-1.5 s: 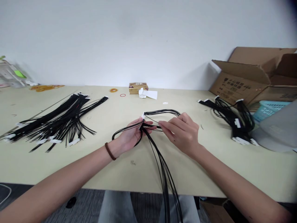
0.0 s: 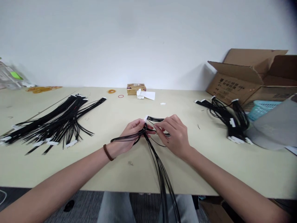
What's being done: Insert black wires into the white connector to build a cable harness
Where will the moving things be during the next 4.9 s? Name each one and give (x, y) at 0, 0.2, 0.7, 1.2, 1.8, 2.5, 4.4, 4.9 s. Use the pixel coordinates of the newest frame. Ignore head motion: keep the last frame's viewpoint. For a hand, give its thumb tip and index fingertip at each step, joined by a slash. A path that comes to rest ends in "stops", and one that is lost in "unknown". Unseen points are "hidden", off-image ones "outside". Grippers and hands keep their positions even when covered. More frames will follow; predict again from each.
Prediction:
right hand: (157, 127)/(156, 130) (156, 128)/(157, 131) (157, 127)/(156, 130) (156, 128)/(156, 132) (157, 128)/(156, 132) (156, 128)/(155, 132) (151, 135)/(146, 137) (159, 123)/(153, 124)

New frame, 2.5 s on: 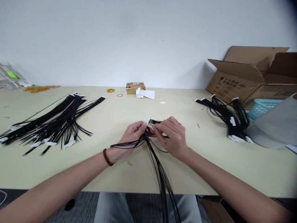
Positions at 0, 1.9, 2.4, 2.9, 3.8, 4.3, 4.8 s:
black wire harness with white connector: (146, 135) (143, 129) (141, 128) (140, 127) (140, 127) (141, 128) (143, 130)
left hand: (150, 123)/(151, 131) (145, 124)/(144, 124) (143, 122)/(146, 122) (142, 120)/(144, 123) (143, 120)/(146, 122) (143, 120)/(148, 123) (145, 120)/(149, 125)
right hand: (155, 127)/(155, 131) (150, 135)/(146, 136) (158, 121)/(152, 123) (190, 101)/(186, 101) (157, 125)/(157, 128) (157, 126)/(156, 129) (158, 125)/(157, 131)

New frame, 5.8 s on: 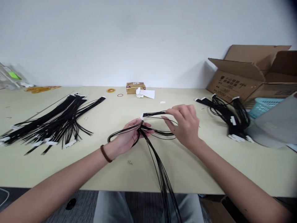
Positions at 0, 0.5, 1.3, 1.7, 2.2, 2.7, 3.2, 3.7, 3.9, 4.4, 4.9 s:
black wire harness with white connector: (141, 127) (141, 128) (144, 128) (138, 125) (138, 126) (141, 126) (140, 127) (140, 127) (140, 127) (142, 128) (145, 131)
left hand: (144, 120)/(147, 125) (144, 122)/(147, 124) (145, 123)/(145, 124) (140, 119)/(143, 119) (141, 120)/(143, 121) (143, 121)/(148, 122) (143, 121)/(147, 123) (143, 120)/(147, 123) (143, 120)/(147, 122) (145, 119)/(147, 124) (148, 121)/(151, 128)
right hand: (165, 116)/(165, 115) (166, 119)/(163, 117) (151, 132)/(145, 132) (164, 118)/(158, 121) (177, 110)/(173, 110) (156, 125)/(156, 127) (157, 125)/(156, 127) (157, 126)/(156, 128) (157, 126)/(156, 128) (159, 124)/(156, 127) (156, 125)/(154, 128)

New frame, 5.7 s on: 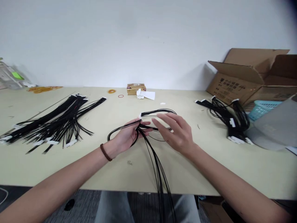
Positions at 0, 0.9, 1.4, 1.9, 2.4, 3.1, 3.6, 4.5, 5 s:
black wire harness with white connector: (140, 126) (138, 127) (140, 128) (139, 126) (138, 125) (140, 126) (141, 128) (145, 134) (141, 128)
left hand: (142, 121)/(145, 121) (140, 120)/(143, 122) (142, 122)/(143, 123) (141, 120)/(142, 122) (139, 118)/(142, 121) (142, 120)/(146, 122) (144, 119)/(147, 123) (148, 122)/(150, 129) (144, 121)/(146, 124)
right hand: (158, 127)/(152, 124) (156, 129)/(157, 133) (149, 136)/(143, 134) (152, 129)/(145, 127) (187, 106)/(181, 101) (156, 125)/(156, 128) (158, 125)/(157, 130) (156, 127)/(157, 132) (172, 112)/(176, 113)

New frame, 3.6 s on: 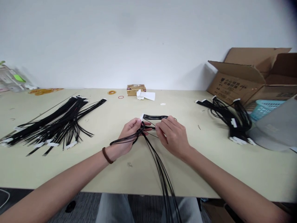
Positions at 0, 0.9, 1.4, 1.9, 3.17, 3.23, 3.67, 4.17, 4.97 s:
black wire harness with white connector: (141, 129) (145, 135) (141, 129) (140, 129) (143, 130) (143, 130) (139, 128) (137, 127) (140, 128)
left hand: (144, 120)/(147, 125) (148, 124)/(150, 130) (144, 122)/(147, 125) (142, 121)/(145, 125) (145, 123)/(145, 125) (145, 123)/(145, 125) (141, 121)/(142, 123) (138, 119)/(142, 121) (142, 121)/(147, 124)
right hand: (158, 127)/(158, 131) (156, 128)/(157, 133) (172, 113)/(176, 114) (170, 116)/(169, 114) (150, 132)/(147, 134) (151, 132)/(147, 134) (155, 128)/(147, 127) unknown

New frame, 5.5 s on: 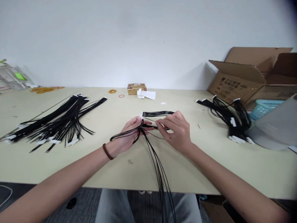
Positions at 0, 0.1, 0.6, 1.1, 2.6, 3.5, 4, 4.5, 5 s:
black wire harness with white connector: (141, 126) (141, 127) (144, 131) (144, 132) (145, 133) (141, 128) (142, 129) (140, 127) (140, 126)
left hand: (143, 119)/(148, 122) (144, 119)/(148, 123) (148, 121)/(150, 128) (148, 121)/(150, 128) (148, 122)/(149, 130) (144, 122)/(146, 124) (144, 122)/(146, 123) (143, 120)/(145, 122) (142, 119)/(143, 122)
right hand: (159, 123)/(157, 125) (159, 124)/(157, 125) (156, 125)/(155, 129) (156, 125)/(154, 129) (154, 126)/(154, 130) (168, 116)/(168, 113) (150, 135)/(149, 139) (154, 126)/(147, 126) (187, 104)/(183, 100)

